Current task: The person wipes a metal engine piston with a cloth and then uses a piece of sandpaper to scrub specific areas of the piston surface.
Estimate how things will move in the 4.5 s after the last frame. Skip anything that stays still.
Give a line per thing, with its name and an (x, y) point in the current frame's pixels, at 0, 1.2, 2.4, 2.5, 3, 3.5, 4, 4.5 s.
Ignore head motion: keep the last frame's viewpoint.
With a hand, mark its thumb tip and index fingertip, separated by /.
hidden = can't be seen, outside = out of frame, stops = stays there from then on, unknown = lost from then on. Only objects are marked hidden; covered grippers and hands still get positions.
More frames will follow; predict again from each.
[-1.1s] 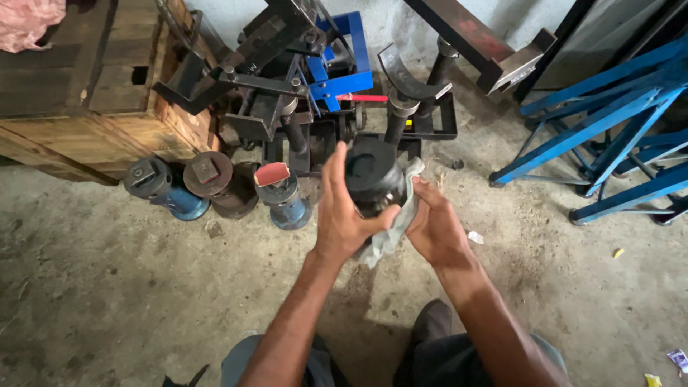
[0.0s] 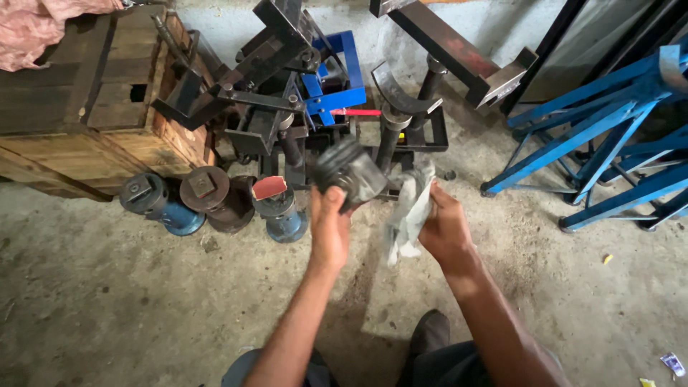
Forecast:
dark metal engine piston: (350, 174) (256, 154) (306, 157) (304, 159) (332, 172) (360, 214) (382, 240) (386, 243)
stained white cloth: (410, 213) (258, 98) (259, 107) stops
red sandpaper piece: (269, 188) hidden (370, 163) (381, 170) (385, 177) (397, 168) (376, 192) (373, 190)
left hand: (338, 191)/(336, 164) (241, 177)/(249, 160) (312, 162)/(299, 152) (315, 163)/(297, 153) (297, 173)/(331, 158) (323, 187)/(348, 184) (367, 199)/(386, 205) (371, 205)/(387, 212)
right hand: (432, 181)/(416, 175) (305, 110)/(306, 105) (393, 169)/(390, 161) (399, 176)/(396, 173) (391, 192)/(390, 176) (413, 181)/(413, 173) (393, 201)/(391, 196) (390, 198)/(389, 191)

